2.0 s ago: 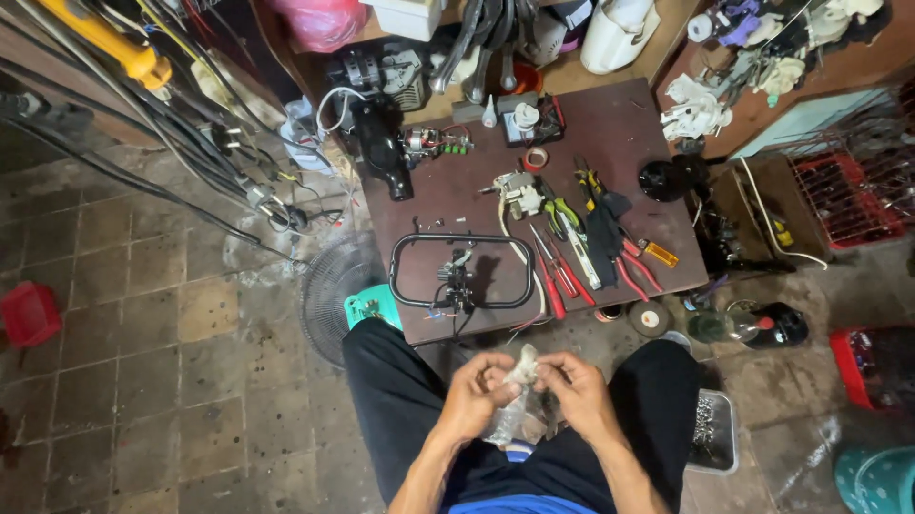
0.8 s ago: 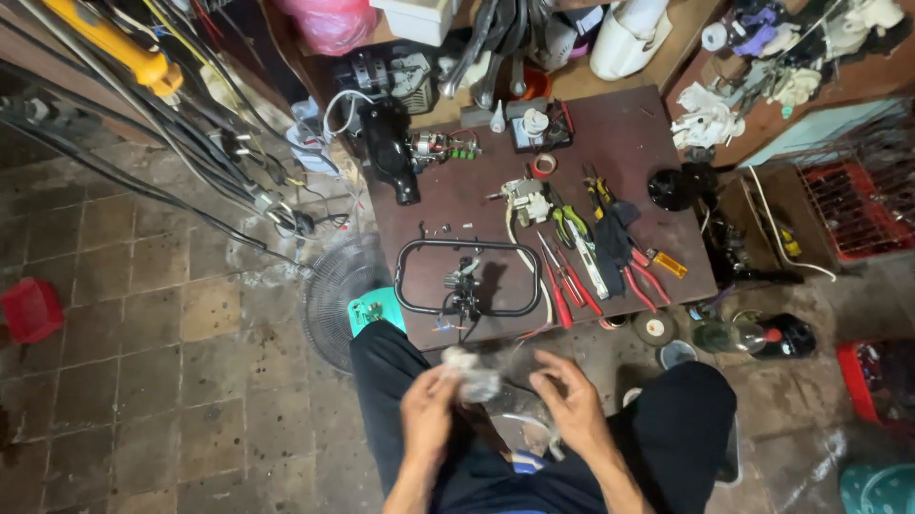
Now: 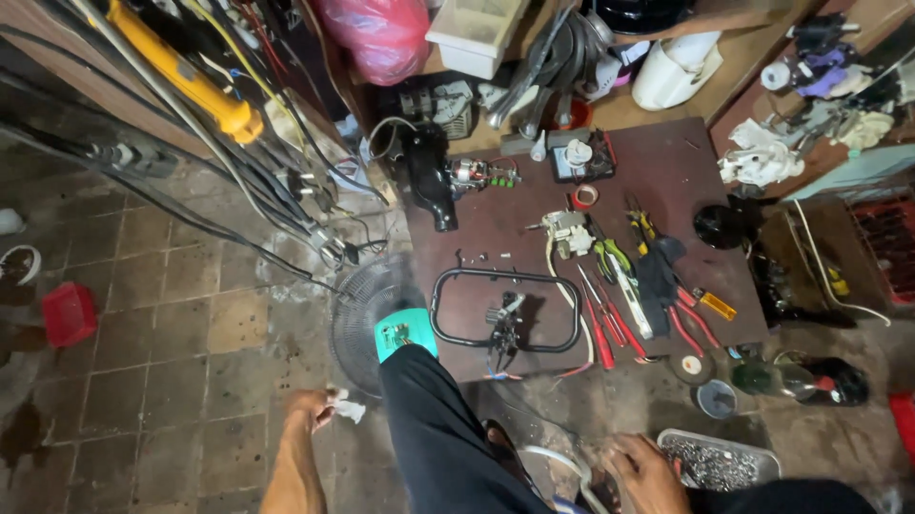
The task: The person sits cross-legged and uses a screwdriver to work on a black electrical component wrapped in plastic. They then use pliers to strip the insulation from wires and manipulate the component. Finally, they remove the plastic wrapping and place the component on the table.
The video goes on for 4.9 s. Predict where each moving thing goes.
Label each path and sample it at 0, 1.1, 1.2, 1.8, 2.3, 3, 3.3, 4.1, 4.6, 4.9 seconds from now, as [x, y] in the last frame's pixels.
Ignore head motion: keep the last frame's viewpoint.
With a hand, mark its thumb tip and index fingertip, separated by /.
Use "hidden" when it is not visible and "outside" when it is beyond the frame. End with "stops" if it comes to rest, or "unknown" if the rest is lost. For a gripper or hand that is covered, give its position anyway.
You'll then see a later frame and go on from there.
left hand: [341, 394]/[334, 395] [377, 438]/[388, 429] [361, 427]/[383, 435] outside/[574, 432] [451, 396]/[448, 381] [411, 333]/[382, 294] [408, 315]/[388, 262] [421, 284]/[397, 237] [295, 333]/[299, 307] [228, 315]/[210, 289]
right hand: [613, 452]/[608, 442] [599, 449]/[601, 438] [594, 440]/[612, 461] [604, 438]/[518, 431] [613, 435]/[610, 428] [596, 441]/[596, 431] stops

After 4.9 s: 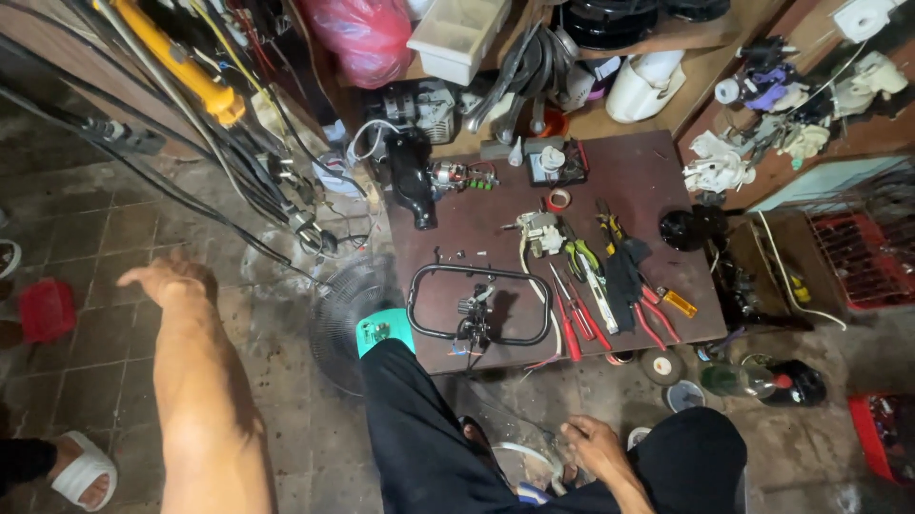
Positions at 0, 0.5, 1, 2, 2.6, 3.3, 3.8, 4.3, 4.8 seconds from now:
left hand: [209, 298]/[192, 273] [270, 319]/[279, 290] [332, 345]/[327, 330] [384, 270]/[388, 233] [390, 277]/[386, 245] [390, 281]/[385, 258] [387, 289]/[394, 248] [387, 322]/[378, 317] [398, 332]/[388, 330]

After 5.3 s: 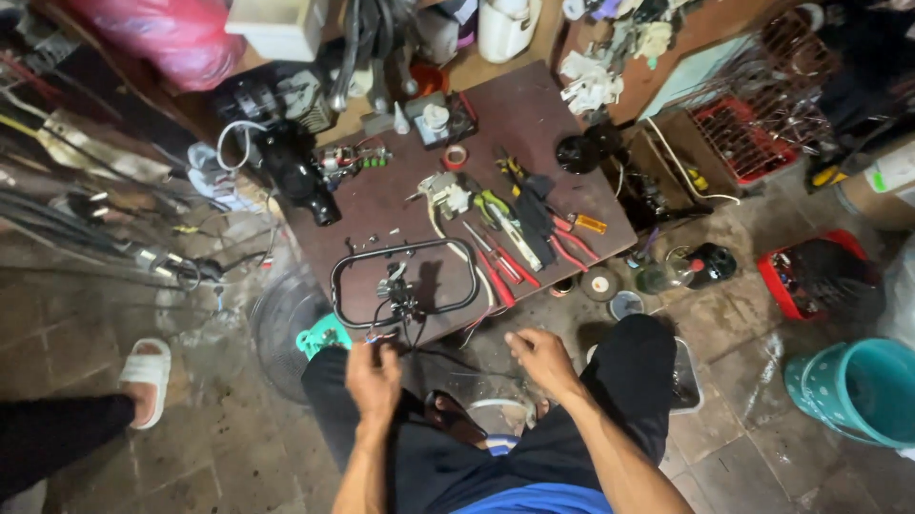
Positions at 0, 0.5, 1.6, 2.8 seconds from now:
black loop-shaped electrical component with wires: [403, 284] [403, 287] [353, 328] [376, 291]
left hand: [384, 347]/[382, 340] [421, 304]/[402, 302] [345, 358]/[344, 343] [350, 329]/[360, 319]
right hand: [510, 337]/[512, 350] [512, 360]/[510, 353] [414, 263]/[407, 257] [455, 276]/[457, 273]

